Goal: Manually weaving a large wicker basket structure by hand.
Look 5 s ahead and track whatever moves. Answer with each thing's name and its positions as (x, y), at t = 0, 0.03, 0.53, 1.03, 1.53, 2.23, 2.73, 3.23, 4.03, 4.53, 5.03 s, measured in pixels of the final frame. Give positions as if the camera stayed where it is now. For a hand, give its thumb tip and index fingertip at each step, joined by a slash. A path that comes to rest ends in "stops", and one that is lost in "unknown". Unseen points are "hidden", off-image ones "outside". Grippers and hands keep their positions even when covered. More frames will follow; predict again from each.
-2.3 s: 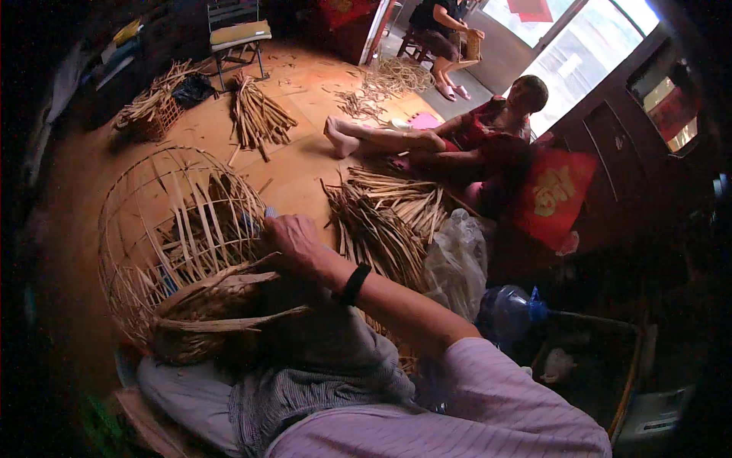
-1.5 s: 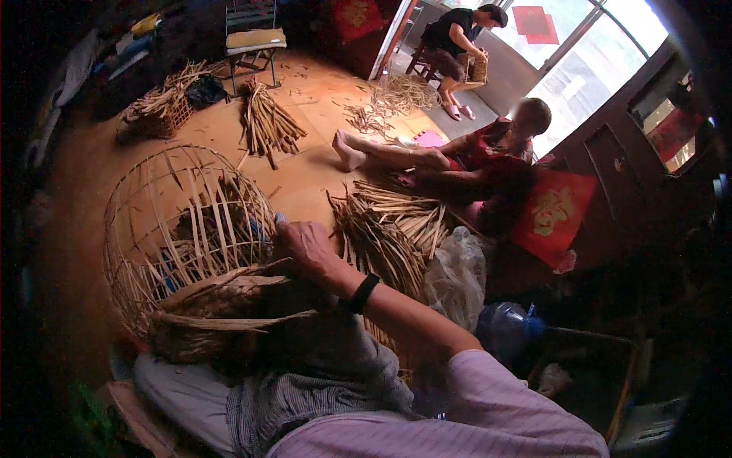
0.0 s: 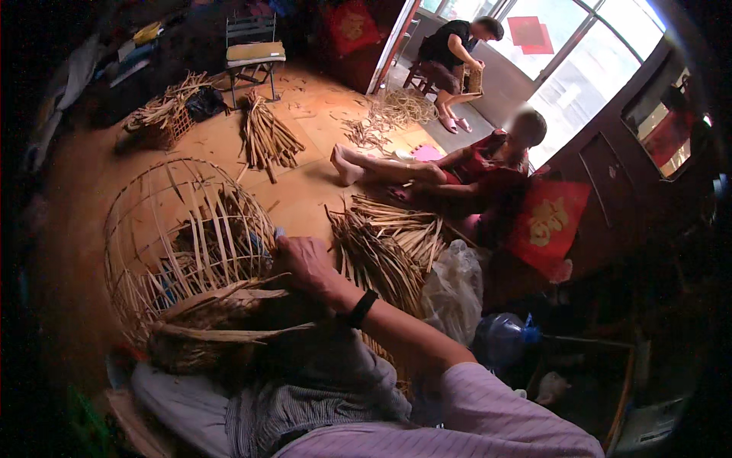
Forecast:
large wicker basket frame: (192, 263) (191, 264) (194, 266) (170, 269) (167, 271) (162, 274) (168, 271) stops
dried reed strand: (234, 334) (234, 334) (234, 334) (234, 334) (234, 334) (216, 329) (165, 197) (181, 199) (119, 258) (120, 244) (181, 277)
right hand: (285, 257)/(282, 244) (282, 259)/(282, 246) (291, 248)/(295, 242) (292, 252)/(301, 245) (304, 218)/(309, 225) (250, 342)/(249, 340) (197, 259)/(190, 264) (160, 250)/(162, 255) (161, 263)/(164, 261) (167, 270)/(163, 253) (197, 295)/(203, 277)

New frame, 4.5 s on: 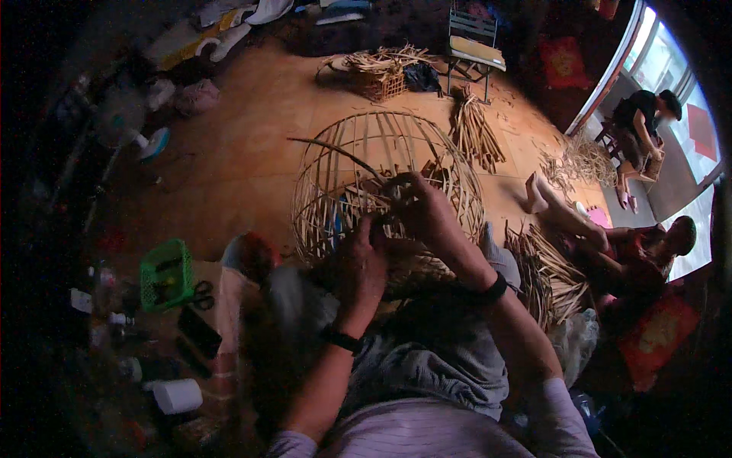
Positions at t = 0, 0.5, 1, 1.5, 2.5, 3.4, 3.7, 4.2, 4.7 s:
dried reed strand: (349, 157) (399, 216) (401, 202) (396, 234) (380, 228) (406, 240) (492, 240) (483, 268) hidden
dried reed strand: hidden hidden hidden hidden hidden (405, 269) (421, 278) (411, 274) (421, 249)
left hand: (375, 233)/(371, 220) (377, 231)/(372, 214) (364, 234)/(367, 225) (367, 243)/(371, 237) (371, 253)/(390, 234) (367, 257)/(388, 240) (374, 250)/(383, 242) (374, 242)/(380, 239) (383, 251)/(390, 238)
right hand: (393, 203)/(394, 187) (409, 238)/(423, 227) (426, 211)/(429, 199) (408, 255)/(414, 239) (417, 255)/(409, 258) (449, 244)/(438, 262) (497, 246)/(480, 248) (442, 300)/(434, 299) (457, 249)/(437, 258)

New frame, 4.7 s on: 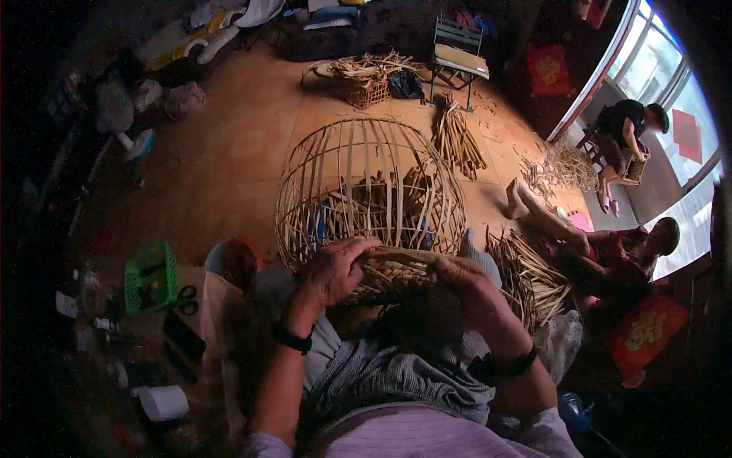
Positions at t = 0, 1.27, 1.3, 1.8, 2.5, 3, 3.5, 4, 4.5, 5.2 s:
large wicker basket frame: (369, 210) (374, 207) (372, 207) (372, 209) (369, 208) (379, 209) (390, 212) (373, 207) (375, 202) (369, 209)
dried reed strand: (406, 254) (396, 156) (389, 156) (380, 201) (349, 183) (369, 191) (398, 208) (373, 205) (386, 224) (401, 217)
left hand: (368, 257)/(374, 244) (382, 262)/(377, 221) (383, 263)/(377, 222) (389, 260)/(380, 231) (387, 248)/(386, 222) (374, 247)/(373, 228) (360, 246)/(358, 229) (363, 257)/(363, 238) (364, 257)/(367, 253) (374, 253)/(385, 237)
right hand: (442, 254)/(422, 263) (384, 194)/(383, 192) (383, 195)/(382, 192) (376, 209)/(380, 201) (387, 205)/(387, 187) (410, 261)/(419, 226) (417, 234)/(425, 221) (398, 197)/(397, 180) (392, 255)/(403, 247) (433, 249)/(424, 243)

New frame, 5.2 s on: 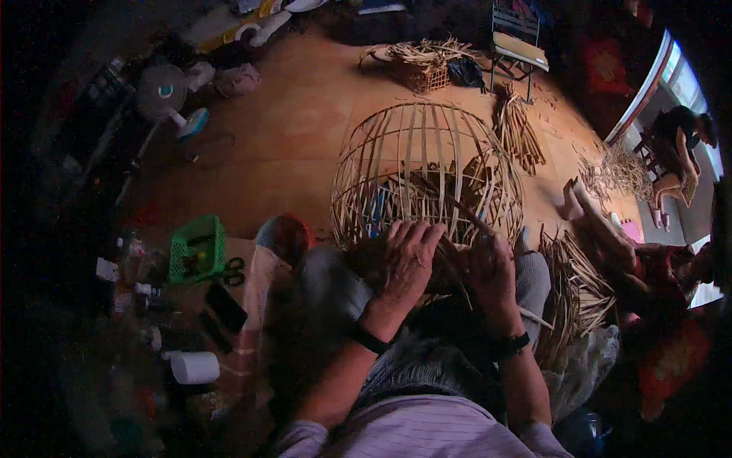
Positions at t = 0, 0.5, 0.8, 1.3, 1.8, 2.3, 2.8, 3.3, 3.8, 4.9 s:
large wicker basket frame: (426, 195) (432, 196) (430, 195) (434, 195) (434, 193) (441, 191) (434, 194) (425, 197) (434, 192) (440, 196)
dried reed strand: (457, 206) (473, 250) (508, 256) (508, 249) hidden hidden hidden hidden hidden hidden
dried reed strand: hidden hidden (451, 272) (446, 262) (446, 269) (446, 276) (447, 264) (475, 226) (527, 167) (445, 219)
left hand: (428, 240)/(440, 225) (425, 234)/(440, 228) (423, 234)/(433, 228) (425, 236)/(434, 223) (423, 235)/(430, 224) (424, 234)/(430, 228) (424, 246)/(436, 230) (434, 246)/(435, 230) (418, 244)/(433, 221) (425, 260)/(436, 228)
right hand: (487, 241)/(479, 235) (521, 242)/(508, 241) (523, 260)/(509, 254) (462, 269)/(470, 252) (464, 249)/(463, 238) (475, 257)/(478, 237) (451, 286)/(456, 280) (526, 227)/(507, 243) (458, 215)/(453, 211) (457, 232)/(447, 217)

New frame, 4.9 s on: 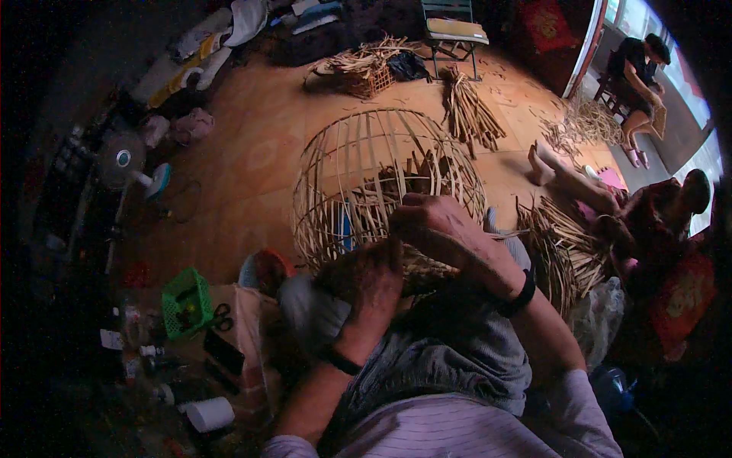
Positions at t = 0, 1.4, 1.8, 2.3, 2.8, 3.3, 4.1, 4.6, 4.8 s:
dried reed strand: (400, 223) (384, 278) (356, 277) (339, 262) (348, 243) hidden hidden hidden hidden
left hand: (391, 267)/(393, 234) (392, 234)/(389, 226) (394, 237)/(388, 228) (400, 234)/(394, 231) (312, 245)/(309, 237) (284, 271)/(281, 264) (294, 274)/(289, 266) stops
right hand: (413, 233)/(400, 221) (418, 246)/(412, 229) (415, 247)/(412, 229) (416, 248)/(413, 232) (422, 235)/(426, 223) (452, 257)/(457, 245) (462, 229)/(464, 231) (456, 228)/(451, 204) (451, 227)/(431, 203)

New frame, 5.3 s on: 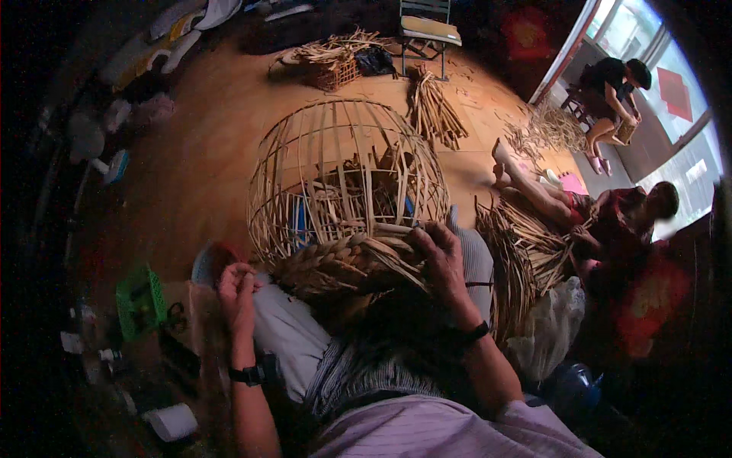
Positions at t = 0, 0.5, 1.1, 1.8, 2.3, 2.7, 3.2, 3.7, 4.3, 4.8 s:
dried reed strand: hidden hidden hidden hidden hidden (459, 336) (459, 364) (473, 348) (508, 294) (496, 303)
left hand: (249, 272)/(248, 269) (248, 270)/(246, 266) (297, 262)/(298, 248) (310, 232)/(308, 224) (297, 230)/(296, 224) (303, 230)/(300, 225) (300, 229)/(297, 223) (314, 240)/(314, 232) (350, 237)/(350, 231) (361, 233)/(358, 227)
right hand: (422, 231)/(414, 234) (426, 237)/(432, 236) (406, 245)/(390, 219) (485, 254)/(484, 248) (473, 339)/(478, 344) (465, 344)/(468, 348) (459, 359)/(460, 358) (482, 338)/(479, 339) (518, 272)/(518, 259) (416, 251)/(410, 234)

